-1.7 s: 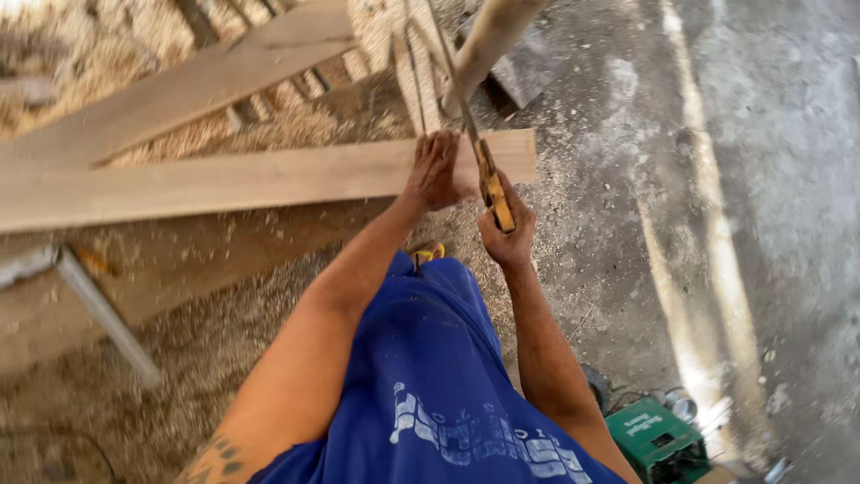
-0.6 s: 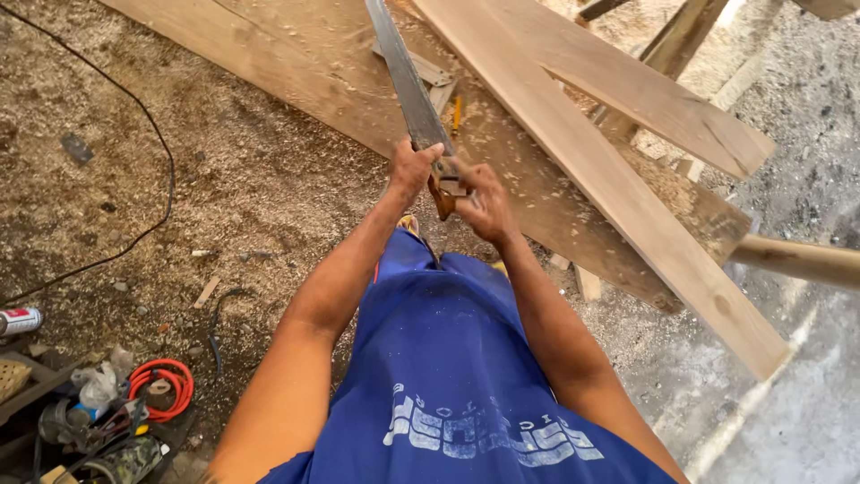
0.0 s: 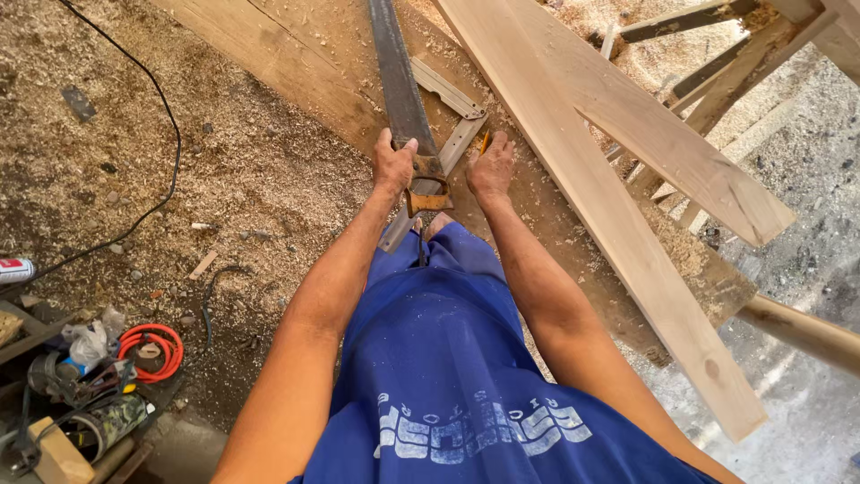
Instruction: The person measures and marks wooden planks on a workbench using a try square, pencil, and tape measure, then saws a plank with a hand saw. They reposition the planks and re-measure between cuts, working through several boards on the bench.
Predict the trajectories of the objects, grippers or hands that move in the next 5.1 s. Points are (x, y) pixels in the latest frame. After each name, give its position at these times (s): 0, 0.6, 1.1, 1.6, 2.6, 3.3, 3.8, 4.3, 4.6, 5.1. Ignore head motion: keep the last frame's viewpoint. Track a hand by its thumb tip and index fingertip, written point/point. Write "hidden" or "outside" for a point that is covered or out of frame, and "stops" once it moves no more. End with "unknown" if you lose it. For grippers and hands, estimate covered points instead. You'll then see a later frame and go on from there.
hand saw: (403, 94) (401, 88) (383, 80) (369, 118) stops
metal try square: (458, 138) (461, 139) (456, 146) (508, 184) (683, 411) (716, 400) (759, 374) (740, 395) (694, 358) (580, 245)
yellow pencil: (484, 141) hidden hidden hidden hidden hidden hidden hidden hidden (616, 303)
left hand: (420, 132)/(408, 129) (418, 126)/(390, 116) (401, 133)/(360, 97) (490, 174)/(487, 122) (689, 404)/(671, 396) (725, 409)/(702, 393) (752, 372)/(751, 357) (743, 386)/(723, 385) (699, 348)/(687, 338) (571, 280)/(568, 264)
right hand: (473, 140)/(497, 121) (458, 146)/(476, 135) (438, 145)/(481, 144) (504, 182)/(510, 190) (671, 406)/(666, 403) (681, 410)/(679, 409) (751, 406)/(737, 402) (730, 410)/(729, 406) (696, 377)/(687, 380) (590, 285)/(593, 282)

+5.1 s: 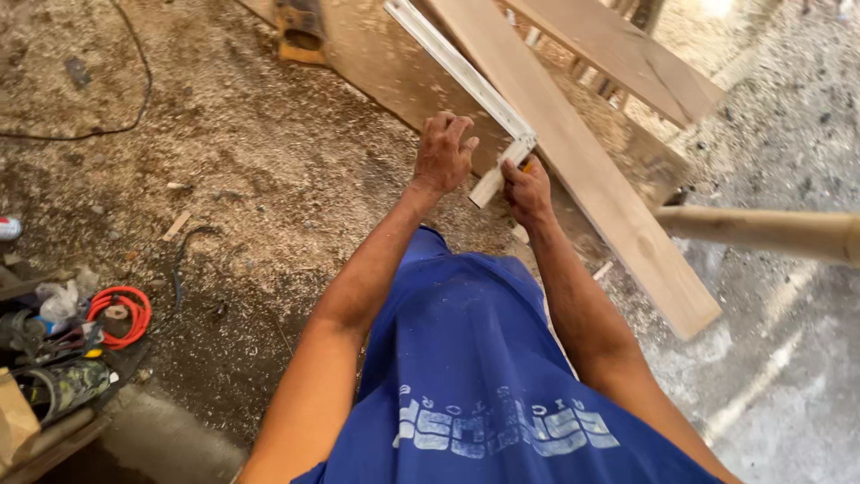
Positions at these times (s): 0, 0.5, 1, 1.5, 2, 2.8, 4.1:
hand saw: (301, 24) (301, 24) (301, 24) outside outside outside hidden
metal try square: (481, 91) outside outside outside outside outside hidden
yellow pencil: (529, 164) (395, 63) outside outside outside outside (507, 303)
teal and black tape measure: hidden hidden hidden hidden hidden outside (497, 207)
left hand: (480, 138)/(474, 117) (347, 72)/(336, 58) outside outside outside outside (489, 225)/(484, 210)
right hand: (503, 149)/(508, 149) (369, 50)/(378, 48) outside outside outside outside (510, 291)/(504, 288)

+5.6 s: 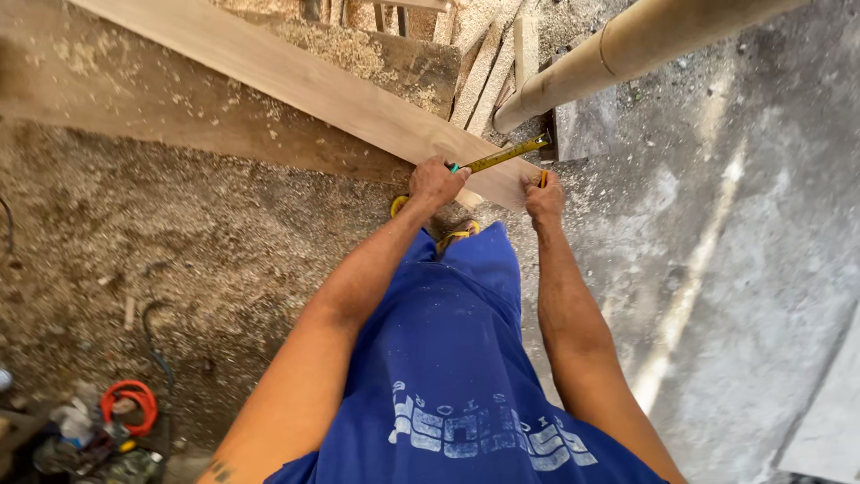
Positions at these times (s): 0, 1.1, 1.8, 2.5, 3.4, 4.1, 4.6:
yellow pencil: (543, 179) (541, 166) (525, 203) (540, 186) (549, 209) (529, 239) (522, 246)
teal and black tape measure: (453, 168) (483, 178) (464, 215) (442, 175) (453, 169) (472, 175) (473, 174)
long pale wooden plank: (282, 70) (362, 102) (365, 130) (319, 114) (296, 115) (280, 109) (316, 128)
left hand: (472, 168)/(448, 164) (494, 161)/(483, 167) (481, 196)/(465, 200) (462, 180)/(438, 173) (466, 178)/(445, 161) (480, 182)/(468, 161) (482, 182)/(471, 156)
right hand: (516, 169)/(534, 169) (517, 171)/(523, 155) (506, 208)/(508, 195) (507, 198)/(521, 196) (524, 202)/(532, 196) (511, 219)/(518, 219) (502, 226)/(508, 230)

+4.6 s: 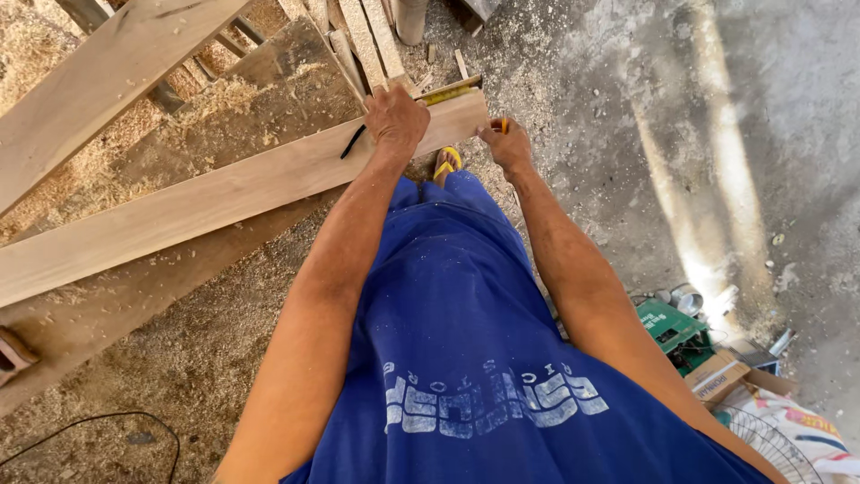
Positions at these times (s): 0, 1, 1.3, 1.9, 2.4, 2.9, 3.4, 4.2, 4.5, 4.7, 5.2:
yellow pencil: (504, 125) (505, 120) (515, 113) (495, 107) (485, 109) (490, 100) (483, 111) (481, 110) (481, 111) (480, 113) (485, 139)
teal and black tape measure: (410, 102) (384, 113) (385, 112) (397, 115) stops
left hand: (423, 102)/(395, 89) (400, 110)/(363, 104) (401, 108)/(362, 102) (416, 113)/(373, 109) (409, 116)/(374, 109) (414, 117)/(382, 114) stops
right hand: (473, 123)/(482, 121) (480, 115)/(484, 121) (497, 102)/(488, 112) (477, 101)/(480, 105) (477, 113)/(476, 98) (484, 103)/(479, 100) (472, 105)/(480, 106) (474, 107)/(480, 108) (474, 108)/(479, 108) (472, 107)/(478, 109) (490, 119)/(489, 131)

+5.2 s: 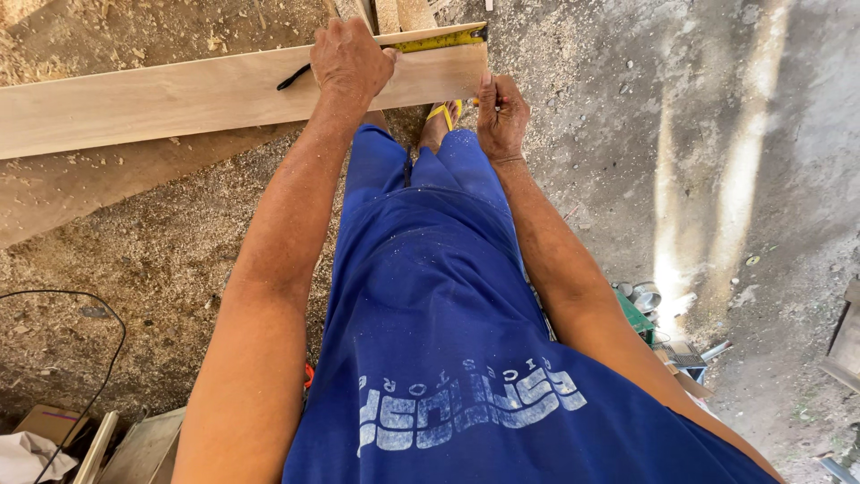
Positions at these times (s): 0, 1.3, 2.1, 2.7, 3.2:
teal and black tape measure: (383, 50) (137, 203) outside outside outside
left hand: (397, 53)/(358, 38) (117, 175)/(153, 187) outside outside outside
right hand: (486, 78)/(482, 92) (158, 207)/(156, 191) outside outside/(9, 168) outside/(11, 171)

